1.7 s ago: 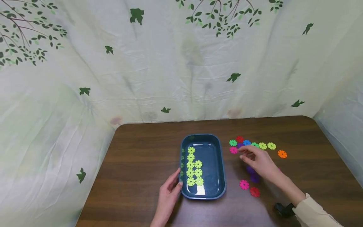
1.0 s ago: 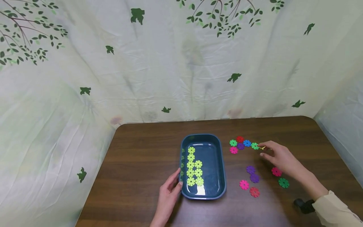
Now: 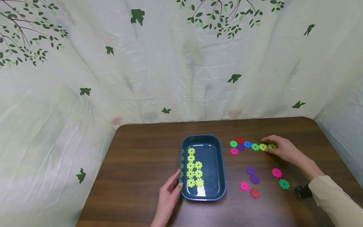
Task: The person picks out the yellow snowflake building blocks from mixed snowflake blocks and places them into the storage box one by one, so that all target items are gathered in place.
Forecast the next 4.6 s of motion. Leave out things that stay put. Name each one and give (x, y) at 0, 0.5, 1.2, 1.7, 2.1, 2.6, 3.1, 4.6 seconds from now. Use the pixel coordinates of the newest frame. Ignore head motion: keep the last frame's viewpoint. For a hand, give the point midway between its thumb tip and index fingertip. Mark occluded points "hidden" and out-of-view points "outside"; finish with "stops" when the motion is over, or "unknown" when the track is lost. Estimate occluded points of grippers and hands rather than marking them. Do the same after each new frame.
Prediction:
yellow snowflake block: (263, 147) (263, 146) (263, 147) (264, 147) (264, 147) (264, 150) (258, 151) (230, 150)
right hand: (258, 145) (257, 147) (256, 148) (257, 148) (258, 148) (259, 149) (254, 151) (225, 149)

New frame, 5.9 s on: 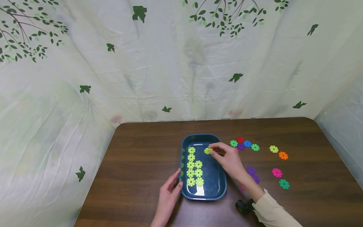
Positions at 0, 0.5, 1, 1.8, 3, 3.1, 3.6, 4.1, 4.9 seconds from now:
yellow snowflake block: (208, 151) (200, 151) (197, 151) (199, 155) stops
right hand: (204, 150) (195, 150) (192, 151) (192, 152) (192, 153) (192, 152) (189, 146) (191, 143) (209, 148)

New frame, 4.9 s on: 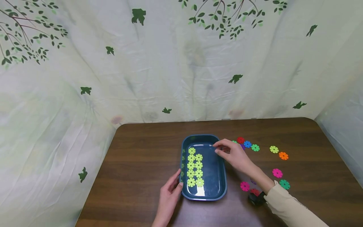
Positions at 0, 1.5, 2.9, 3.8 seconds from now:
right hand: (209, 149) (258, 152) (266, 150) (265, 151)

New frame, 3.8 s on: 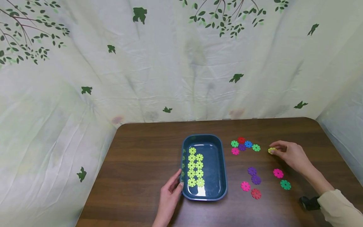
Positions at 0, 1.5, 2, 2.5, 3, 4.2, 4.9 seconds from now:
yellow snowflake block: (272, 151) (248, 150) (238, 149) (230, 148) (222, 148) (203, 146) (200, 147)
right hand: (266, 150) (243, 150) (233, 148) (225, 148) (217, 147) (198, 145) (195, 145)

